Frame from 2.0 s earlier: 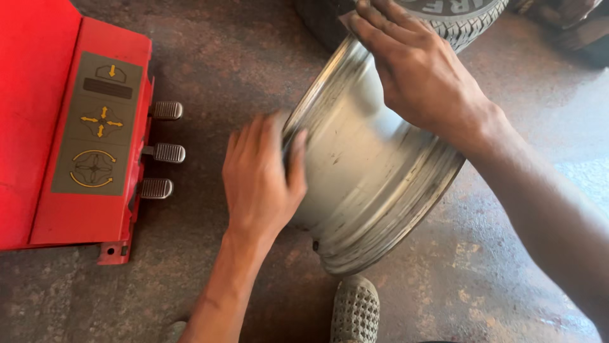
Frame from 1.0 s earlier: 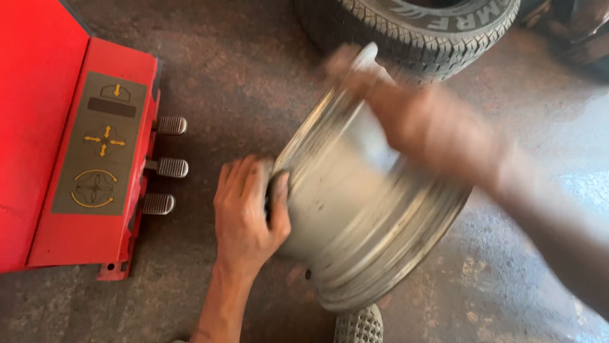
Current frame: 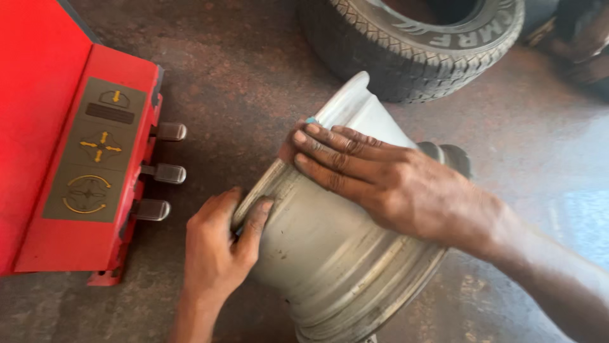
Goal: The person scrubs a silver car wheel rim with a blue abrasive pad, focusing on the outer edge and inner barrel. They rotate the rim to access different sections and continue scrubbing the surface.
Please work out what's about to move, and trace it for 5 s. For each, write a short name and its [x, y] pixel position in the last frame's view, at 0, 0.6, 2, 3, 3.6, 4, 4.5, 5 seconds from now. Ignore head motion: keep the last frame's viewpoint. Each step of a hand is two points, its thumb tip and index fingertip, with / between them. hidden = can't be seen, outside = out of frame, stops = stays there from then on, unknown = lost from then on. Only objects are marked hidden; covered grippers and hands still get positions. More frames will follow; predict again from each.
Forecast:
silver car wheel rim: [347, 219] [355, 217] [330, 225] [299, 231] [278, 244] [278, 236] [298, 212] [300, 212]
blue and brown abrasive pad: [297, 139] [342, 75] [283, 137] [241, 159] [220, 167] [290, 97] [372, 266] [400, 268]
left hand: [267, 200]/[246, 203] [271, 196]/[247, 204] [231, 257]/[212, 250] [238, 218]/[240, 199] [224, 236]/[225, 215] [221, 230]/[220, 214] [262, 172]/[260, 138] [266, 170]/[259, 155]
right hand: [374, 100]/[338, 77] [375, 115]/[344, 79] [321, 134]/[278, 137] [299, 203]/[241, 167] [269, 204]/[226, 169] [305, 130]/[295, 102] [357, 304]/[378, 267] [390, 234]/[393, 273]

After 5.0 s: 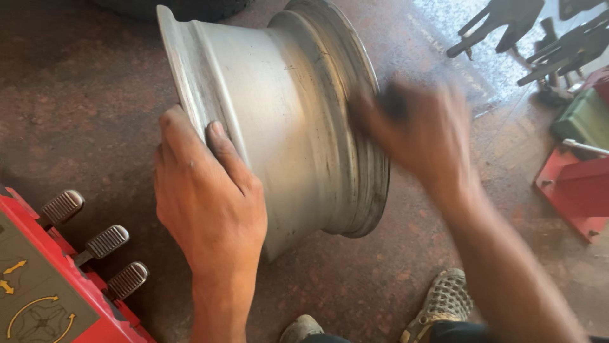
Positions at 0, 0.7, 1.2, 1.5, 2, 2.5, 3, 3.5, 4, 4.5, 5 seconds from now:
silver car wheel rim: [284, 131] [274, 121] [265, 113] [272, 116] [275, 119] [276, 119] [283, 115] [242, 120] [259, 145] [265, 128] [262, 118]
blue and brown abrasive pad: [381, 107] [370, 103] [368, 131] [392, 32] [358, 42] [376, 117] [361, 14] [347, 76] [370, 150] [379, 132] [363, 94]
left hand: [219, 124]/[196, 119] [202, 127]/[148, 69] [191, 91]/[139, 32] [189, 80]/[143, 19] [186, 78]/[146, 23] [188, 68]/[146, 7] [201, 70]/[159, 13] [188, 166]/[133, 121] [184, 124]/[130, 76] [183, 84]/[111, 38] [171, 103]/[121, 37]
right hand: [356, 88]/[376, 119] [342, 99]/[372, 102] [354, 117]/[382, 133] outside/[402, 8] [355, 76]/[346, 68] [365, 116]/[360, 101] [371, 27]/[362, 29] [349, 109]/[331, 84] [392, 167]/[365, 157] [368, 123]/[371, 116] [330, 100]/[355, 91]

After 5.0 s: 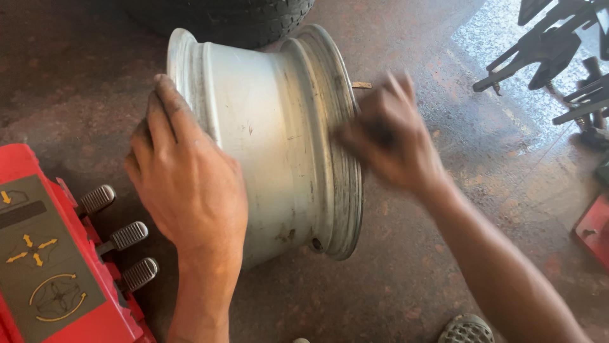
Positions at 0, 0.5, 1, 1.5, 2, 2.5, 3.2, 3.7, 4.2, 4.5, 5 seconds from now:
silver car wheel rim: [268, 148] [268, 149] [273, 145] [270, 146] [273, 142] [273, 141] [264, 143] [276, 147] [264, 166] [263, 165] [261, 160]
blue and brown abrasive pad: [366, 131] [326, 48] [334, 32] [347, 81] [355, 126] [351, 90] [357, 162] [333, 84] [362, 136] [359, 38] [358, 84]
left hand: [192, 130]/[156, 79] [189, 138]/[156, 80] [199, 136]/[155, 78] [200, 141]/[154, 76] [199, 131]/[158, 66] [191, 105]/[160, 40] [181, 110]/[147, 55] [213, 151]/[169, 107] [182, 109]/[143, 72] [175, 109]/[136, 74] [312, 119]/[312, 86]
right hand: [334, 135]/[360, 128] [319, 51]/[336, 50] [317, 37]/[336, 34] [321, 95]/[338, 76] [347, 120]/[356, 109] [324, 101]/[345, 79] [331, 160]/[345, 142] [323, 93]/[324, 86] [334, 123]/[340, 111] [362, 24]/[357, 16] [373, 101]/[367, 68]

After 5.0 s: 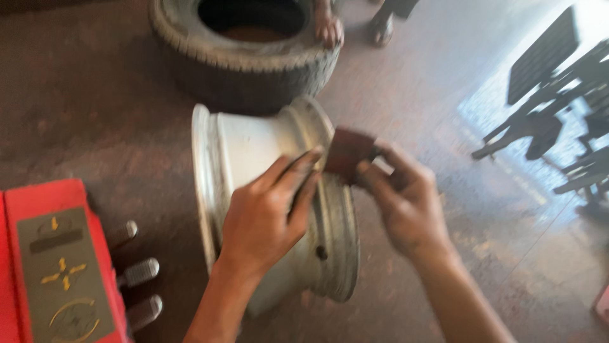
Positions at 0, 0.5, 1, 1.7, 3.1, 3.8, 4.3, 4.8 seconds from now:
silver car wheel rim: [274, 200] [274, 200] [274, 200] [267, 208] [267, 199] [263, 199] stops
blue and brown abrasive pad: [349, 155] [342, 181] [363, 206] [347, 200] [340, 190] [353, 200] [323, 138] [336, 171]
left hand: [312, 181]/[314, 156] [319, 200]/[325, 179] [347, 242]/[358, 198] [288, 182]/[280, 161] [286, 174]/[277, 155] [280, 168]/[273, 151] [283, 170]/[274, 153] [281, 165]/[273, 150]
right hand: [361, 169]/[358, 143] [366, 176]/[357, 168] [379, 195]/[376, 158] [362, 211]/[335, 197] [340, 196]/[327, 194] [360, 199]/[342, 189] [332, 153]/[317, 141] [337, 168]/[323, 164]

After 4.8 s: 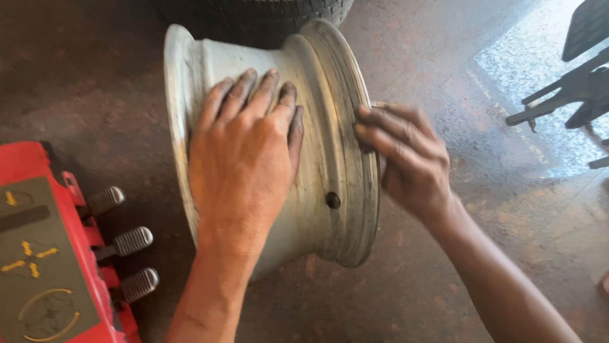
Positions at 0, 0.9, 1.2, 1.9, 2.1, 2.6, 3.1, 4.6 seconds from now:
silver car wheel rim: [273, 151] [269, 153] [269, 151] [273, 172] [283, 187] [256, 212] [255, 189] [265, 183]
blue and brown abrasive pad: [367, 126] [378, 151] [370, 130] [356, 57] [359, 58] [343, 73] [351, 90] [342, 86]
left hand: [297, 113]/[288, 93] [294, 107]/[285, 87] [292, 106]/[283, 87] [213, 218]/[157, 186] [218, 206]/[154, 160] [277, 171]/[212, 119] [268, 136]/[212, 95] [258, 120]/[212, 81]
right hand: [368, 121]/[352, 115] [380, 161]/[365, 154] [385, 147]/[355, 140] [379, 86]/[349, 57] [383, 84]/[349, 54] [380, 103]/[344, 71] [377, 115]/[342, 97] [341, 112]/[332, 97]

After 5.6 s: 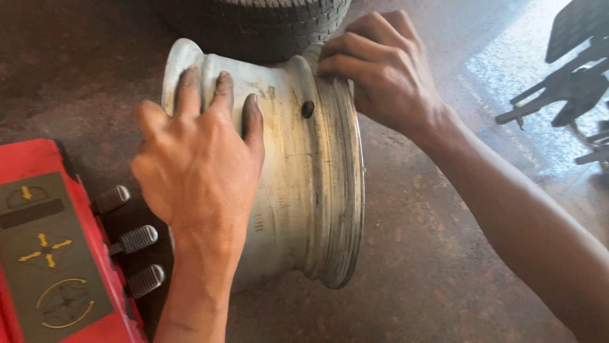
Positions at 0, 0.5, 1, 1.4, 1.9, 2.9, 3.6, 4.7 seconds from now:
silver car wheel rim: [265, 167] [264, 168] [262, 172] [263, 177] [264, 177] [260, 179] [260, 173] [257, 182]
blue and brown abrasive pad: [327, 59] [343, 102] [339, 92] [350, 88] [356, 183] [375, 100] [401, 168] [403, 186]
left hand: [252, 106]/[221, 82] [249, 104]/[221, 77] [245, 94]/[219, 71] [246, 89]/[222, 78] [249, 92]/[224, 83] [243, 81]/[216, 86] [340, 128]/[319, 93] [336, 154]/[327, 121]
right hand: [347, 64]/[329, 77] [353, 99]/[336, 110] [357, 89]/[331, 93] [379, 115]/[352, 91] [370, 184]/[347, 179] [393, 130]/[374, 93] [408, 161]/[399, 136] [390, 187]/[390, 168]

